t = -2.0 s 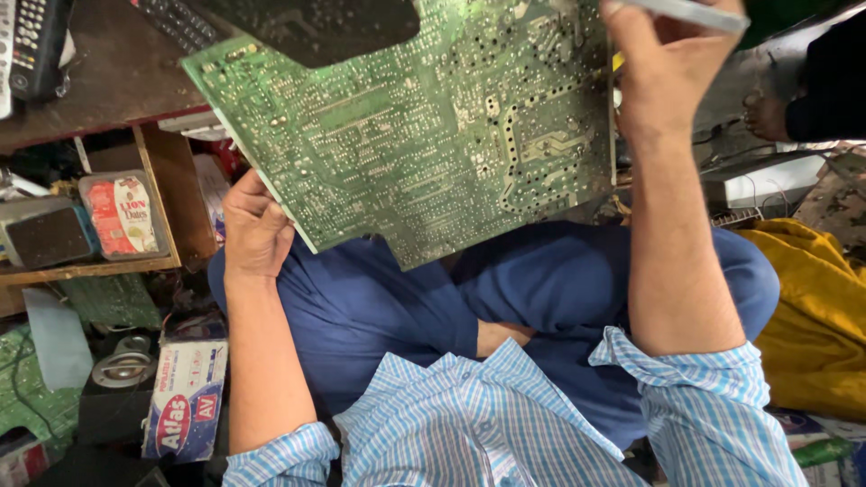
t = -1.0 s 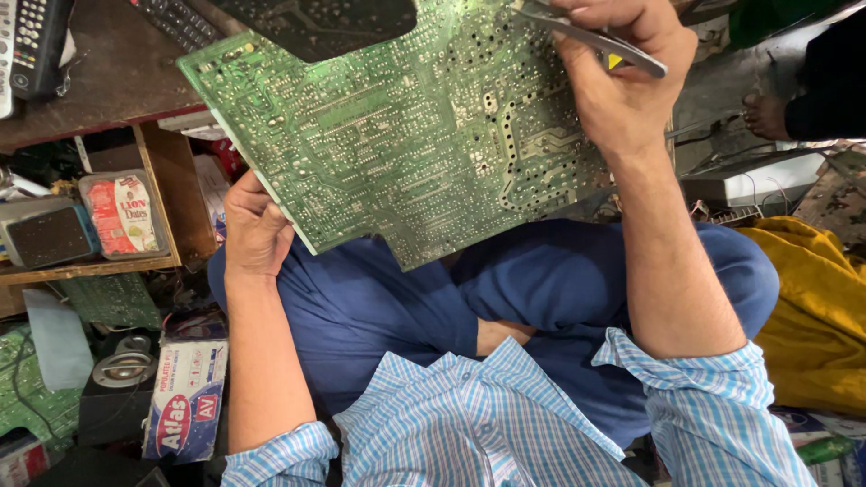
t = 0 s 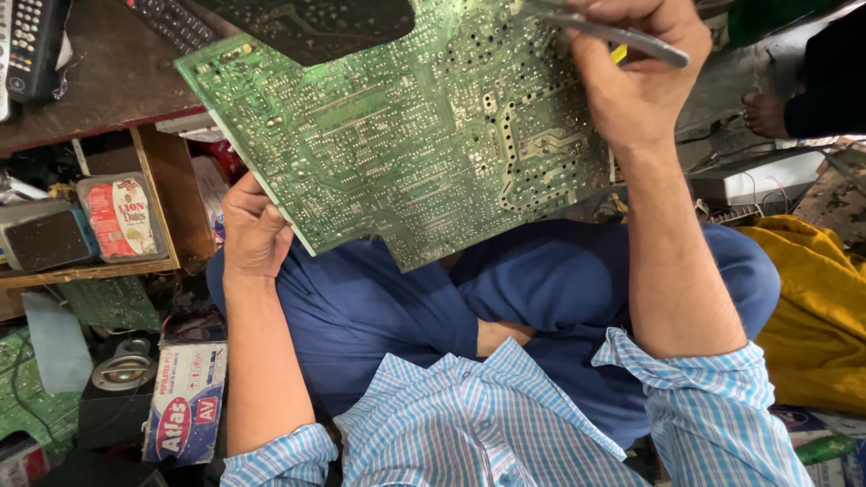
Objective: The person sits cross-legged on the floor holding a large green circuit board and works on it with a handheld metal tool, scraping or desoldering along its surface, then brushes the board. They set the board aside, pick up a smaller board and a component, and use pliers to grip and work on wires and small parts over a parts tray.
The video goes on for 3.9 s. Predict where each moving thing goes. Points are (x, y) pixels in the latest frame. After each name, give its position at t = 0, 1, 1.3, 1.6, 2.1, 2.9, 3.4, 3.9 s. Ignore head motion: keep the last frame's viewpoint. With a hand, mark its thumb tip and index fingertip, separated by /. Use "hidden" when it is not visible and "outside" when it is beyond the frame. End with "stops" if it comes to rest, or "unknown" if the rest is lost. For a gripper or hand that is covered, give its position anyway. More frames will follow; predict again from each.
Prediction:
large green circuit board: (414, 122) (415, 122) (416, 121) (418, 121) (418, 121) (422, 110) (438, 95) (443, 91)
metal tweezers: (609, 32) (574, 53) (581, 49) (583, 50) (582, 50) (548, 129) hidden hidden
left hand: (276, 209)/(289, 167) (278, 210)/(290, 166) (279, 210)/(292, 167) (279, 210)/(293, 166) (280, 211)/(293, 169) (287, 201)/(298, 158) (308, 183)/(320, 149) (311, 176)/(323, 147)
right hand: (578, 28)/(601, 19) (542, 40)/(567, 29) (541, 37)/(566, 29) (544, 38)/(569, 30) (543, 37)/(567, 31) (508, 126)/(514, 115) outside outside

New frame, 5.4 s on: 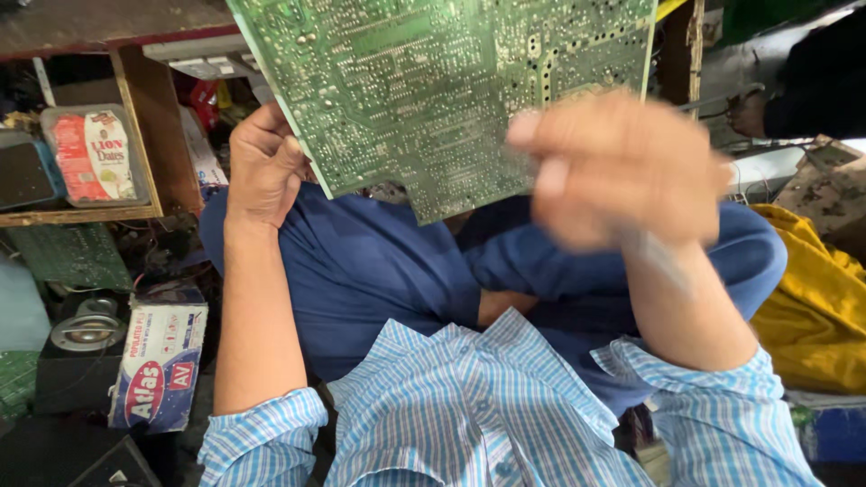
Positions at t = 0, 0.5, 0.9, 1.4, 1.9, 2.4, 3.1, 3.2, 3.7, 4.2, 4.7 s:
large green circuit board: (449, 61) (442, 65) (443, 64) (439, 63) (442, 73) (420, 63) (407, 68) (404, 70) (416, 67) stops
metal tweezers: (647, 246) (587, 57) (561, 46) (558, 48) (803, 11) (758, 29) (698, 53) (677, 58) (601, 71) (585, 75) (628, 75)
left hand: (297, 143)/(311, 106) (292, 149)/(307, 111) (291, 152)/(307, 112) (290, 152)/(307, 114) (292, 151)/(300, 114) (269, 155)/(284, 109) (251, 159)/(267, 115) (254, 160)/(269, 115) (260, 157)/(278, 111) stops
right hand: (532, 169)/(544, 151) (561, 33)/(585, 26) (543, 16)/(567, 19) (542, 18)/(565, 18) outside (850, 10)/(847, 5) (656, 29)/(676, 17) (633, 37)/(659, 21) (572, 41)/(592, 49) (564, 39)/(584, 47) (612, 53)/(636, 66)

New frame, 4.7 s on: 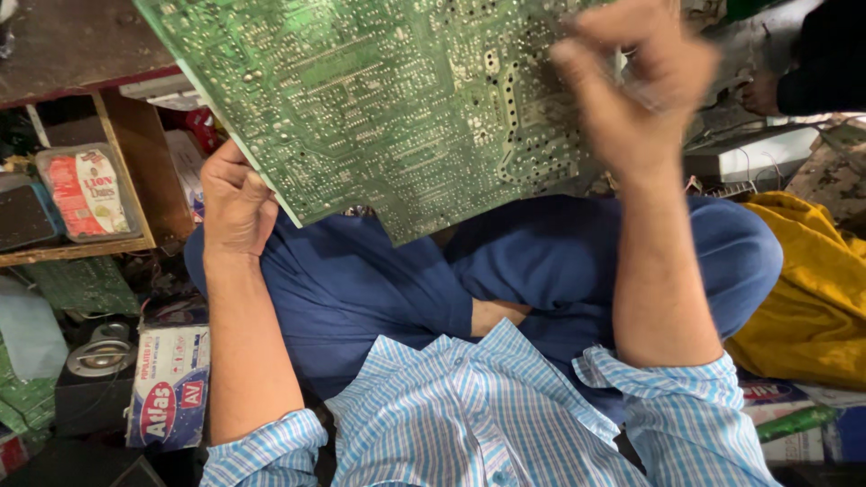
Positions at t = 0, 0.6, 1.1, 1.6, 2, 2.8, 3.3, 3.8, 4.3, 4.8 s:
large green circuit board: (403, 76) (420, 62) (434, 54) (443, 45) (459, 47) (505, 56) (514, 47) (514, 48) (475, 51) (460, 53)
metal tweezers: (616, 68) (704, 31) hidden hidden hidden hidden hidden hidden hidden hidden
yellow toothbrush: hidden hidden hidden (720, 13) (598, 48) outside outside (597, 20) (599, 31) (765, 18)
left hand: (258, 178)/(274, 133) (280, 153)/(279, 131) (292, 141)/(289, 121) (300, 129)/(300, 114) (315, 134)/(310, 116) (357, 140)/(349, 120) (372, 132)/(368, 113) (379, 129)/(378, 107) (350, 136)/(346, 110) (341, 137)/(333, 111)
right hand: (598, 47)/(623, 58) (693, 24)/outside (665, 28)/(669, 20) (808, 0)/outside (651, 92)/(651, 55) (691, 31)/outside (690, 22)/outside (615, 77)/(605, 38) (616, 102)/(605, 61) (843, 51)/(828, 37)

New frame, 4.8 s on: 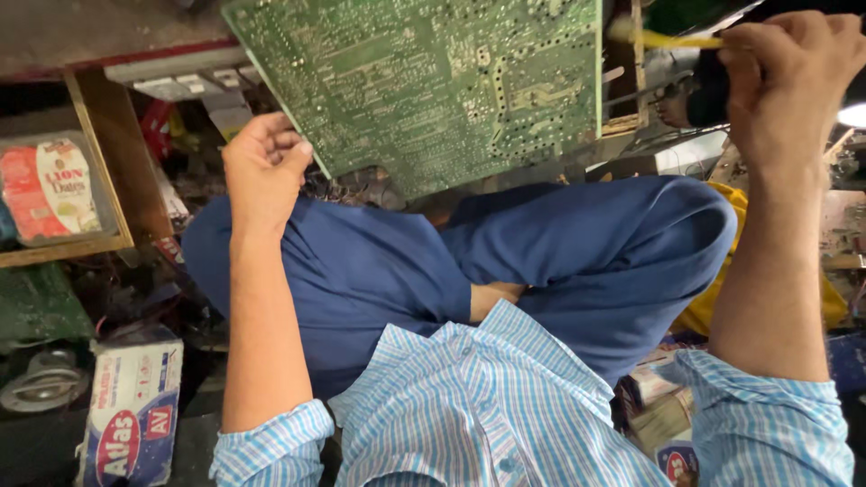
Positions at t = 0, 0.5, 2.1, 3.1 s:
large green circuit board: (426, 65) (448, 65) (518, 92) (418, 55)
yellow toothbrush: (687, 42) (613, 49) stops
left hand: (309, 145)/(300, 119) (327, 145)/(319, 121) (309, 135)/(286, 148) (231, 29)/(231, 34)
right hand: (744, 71)/(733, 59) outside (856, 80)/(814, 14) (568, 105)/(591, 52)

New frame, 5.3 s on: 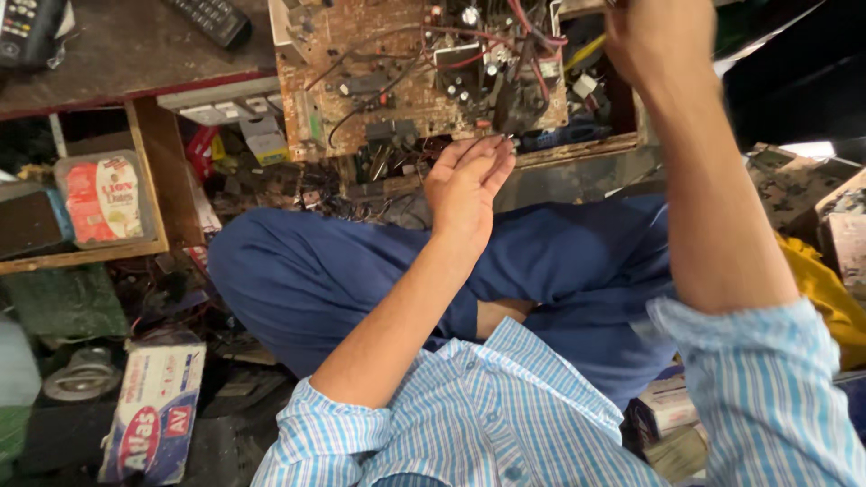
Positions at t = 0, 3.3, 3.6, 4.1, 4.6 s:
large green circuit board: (419, 57) (458, 37) (451, 15) (461, 5) (461, 5)
left hand: (488, 156)/(483, 139) (529, 81)/(523, 76) (522, 93)/(519, 79) (361, 108)/(353, 94) (321, 100)/(312, 89)

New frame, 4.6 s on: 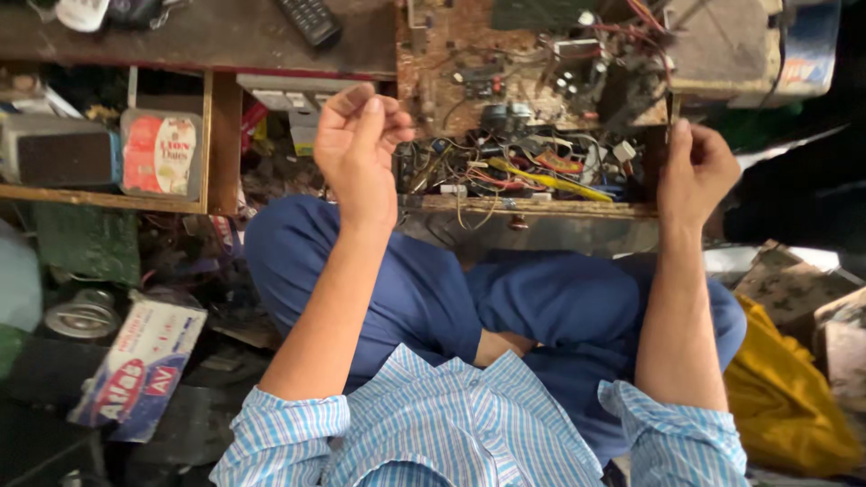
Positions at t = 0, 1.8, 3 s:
large green circuit board: (530, 61) (506, 60) (511, 71)
left hand: (374, 106)/(369, 94) (479, 14)/(465, 23) unknown
right hand: (685, 122)/(677, 129) (646, 104)/(643, 112) (650, 102)/(648, 111)

